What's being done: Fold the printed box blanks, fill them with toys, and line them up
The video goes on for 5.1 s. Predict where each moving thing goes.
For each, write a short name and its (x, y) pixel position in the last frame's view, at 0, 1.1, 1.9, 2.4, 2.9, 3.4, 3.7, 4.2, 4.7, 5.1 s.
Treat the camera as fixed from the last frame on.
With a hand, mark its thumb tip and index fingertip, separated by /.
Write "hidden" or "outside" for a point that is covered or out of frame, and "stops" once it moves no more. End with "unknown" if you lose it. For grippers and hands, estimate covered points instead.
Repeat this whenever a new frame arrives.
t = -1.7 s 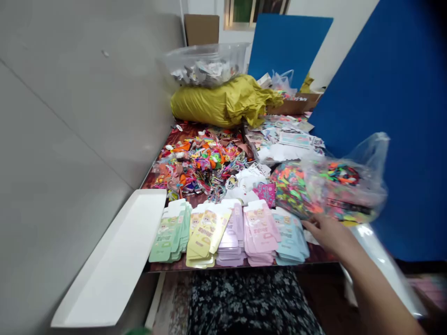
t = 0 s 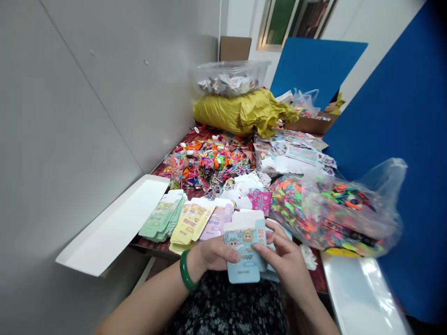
light blue printed box: (244, 249) (239, 268) (232, 270) (228, 265) (231, 255) (219, 223) (215, 222) (223, 230) (216, 224) (216, 224)
magenta patterned card: (261, 201) (261, 201) (261, 201) (261, 201) (261, 201) (258, 201) (267, 201) (236, 210) (222, 213) (222, 215)
left hand: (243, 262)/(269, 245) (240, 241)/(233, 239) (244, 276)/(249, 264) (242, 283)/(248, 263) (222, 226)/(236, 230) (215, 230)/(218, 218) (212, 225)/(213, 213) (222, 231)/(224, 216) (212, 226)/(213, 213) (212, 228)/(212, 216)
right hand: (253, 244)/(257, 247) (251, 248)/(252, 234) (246, 250)/(244, 239) (242, 244)/(239, 245) (241, 230)/(237, 225) (263, 198)/(260, 189) (272, 188)/(270, 191) (245, 202)/(245, 206) (249, 201)/(252, 203) (251, 196)/(250, 198)

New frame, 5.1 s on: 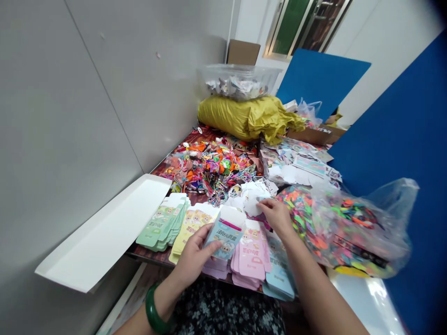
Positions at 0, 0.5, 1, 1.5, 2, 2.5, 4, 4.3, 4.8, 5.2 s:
light blue printed box: (226, 235) (226, 236) (225, 237) (225, 238) (226, 238) (227, 239) (239, 242) stops
magenta patterned card: (231, 225) (230, 224) (229, 224) (230, 225) (232, 225) (232, 226) (245, 231) (244, 231) (244, 231) (246, 229)
small white card: hidden hidden hidden hidden (251, 206) (251, 206) (255, 218) (252, 223) hidden hidden
left hand: (223, 241)/(221, 226) (223, 239)/(222, 225) (223, 239)/(222, 225) (223, 241)/(222, 228) (226, 241)/(224, 228) (227, 243)/(224, 229) (237, 247)/(234, 232) (240, 249)/(236, 232) (236, 245)/(230, 232) (237, 242)/(231, 228)
right hand: (259, 205)/(258, 208) (264, 196)/(265, 204) (253, 210)/(250, 210) (253, 213)/(249, 214) (255, 215)/(254, 210) (254, 214)/(254, 208) (263, 222)/(267, 232) (258, 234)/(259, 235) (338, 204)/(343, 210) (359, 201)/(358, 205)

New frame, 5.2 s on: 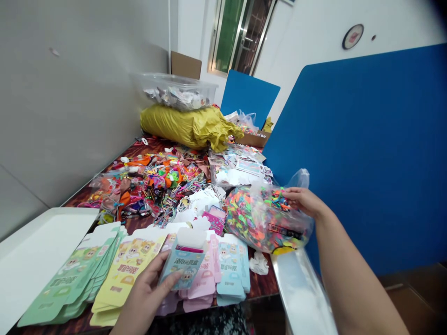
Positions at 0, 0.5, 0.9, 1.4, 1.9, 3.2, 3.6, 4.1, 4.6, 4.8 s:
light blue printed box: (184, 264) (186, 267) (186, 266) (187, 268) (187, 268) (185, 284) (177, 300) (173, 303) (153, 277) (138, 270)
small pink and blue toy: hidden hidden hidden hidden hidden (185, 254) (172, 264) (168, 267) (158, 267) (144, 258)
left hand: (179, 268)/(176, 252) (182, 270)/(181, 253) (180, 271)/(180, 254) (179, 273)/(179, 255) (181, 272)/(182, 255) (183, 289)/(185, 267) (171, 304)/(178, 279) (170, 305)/(176, 283) (143, 291)/(153, 273) (131, 282)/(141, 266)
right hand: (280, 194)/(281, 196) (268, 199)/(270, 202) (276, 196)/(278, 197) (277, 195)/(280, 196) (279, 192)/(283, 194) (189, 264)/(186, 268) (174, 282)/(169, 291) (171, 288)/(169, 302) (171, 185)/(170, 185) (163, 186)/(166, 181)

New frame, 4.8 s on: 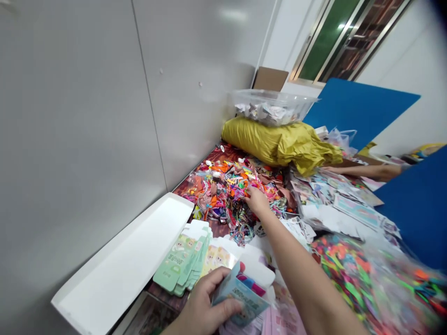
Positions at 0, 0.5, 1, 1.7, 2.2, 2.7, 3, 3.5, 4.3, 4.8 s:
light blue printed box: (244, 292) (236, 284) (250, 294) (257, 311) (278, 326) outside outside outside outside outside
small pink and blue toy: (249, 282) (242, 269) (256, 279) (258, 293) hidden hidden hidden hidden hidden hidden
orange plastic toy: hidden (263, 195) (287, 265) (299, 281) (295, 315) outside outside outside outside outside
left hand: (243, 307)/(242, 287) (236, 289)/(236, 274) (250, 304)/(248, 284) (256, 324)/(252, 300) outside/(283, 314) outside/(288, 325) outside outside outside/(291, 320) outside
right hand: (245, 196)/(246, 192) (266, 199)/(268, 196) (313, 272)/(297, 272) (319, 279)/(304, 281) (308, 328)/(298, 327) outside/(325, 324) outside/(322, 327) outside outside outside

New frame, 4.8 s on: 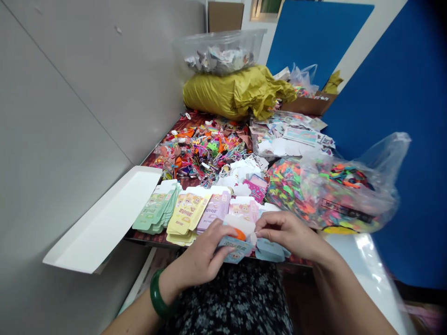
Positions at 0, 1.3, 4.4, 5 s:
light blue printed box: (237, 242) (249, 217) (124, 164) (130, 169)
orange plastic toy: (240, 234) (253, 220) hidden hidden
left hand: (228, 248)/(239, 237) (248, 226)/(249, 223) (130, 167)/(123, 163) unknown
right hand: (255, 233)/(257, 238) (258, 219)/(256, 216) unknown

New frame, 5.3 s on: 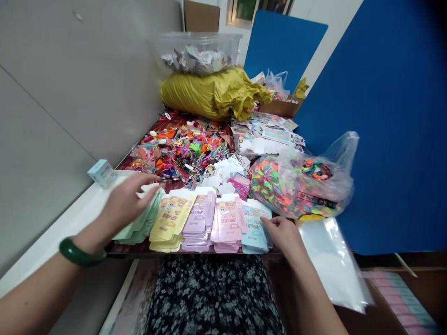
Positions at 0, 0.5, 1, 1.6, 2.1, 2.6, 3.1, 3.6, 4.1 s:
light blue printed box: (254, 225) (256, 224) (222, 235) (222, 247) (222, 246) (212, 269) (213, 252) (213, 250) (226, 241)
left hand: (162, 188)/(162, 182) (239, 253)/(245, 230) (226, 251)/(243, 222) (236, 254)/(239, 232) (228, 230)/(212, 214) (221, 226)/(215, 214) (227, 261)/(234, 246) (230, 253)/(232, 242) (222, 235)/(229, 218)
right hand: (263, 217)/(269, 228) (263, 219)/(272, 230) (238, 228)/(241, 228) (239, 237)/(238, 218) (236, 226)/(235, 213) (231, 233)/(231, 241) (234, 233)/(232, 230) (235, 236)/(227, 227) (234, 211)/(228, 211)

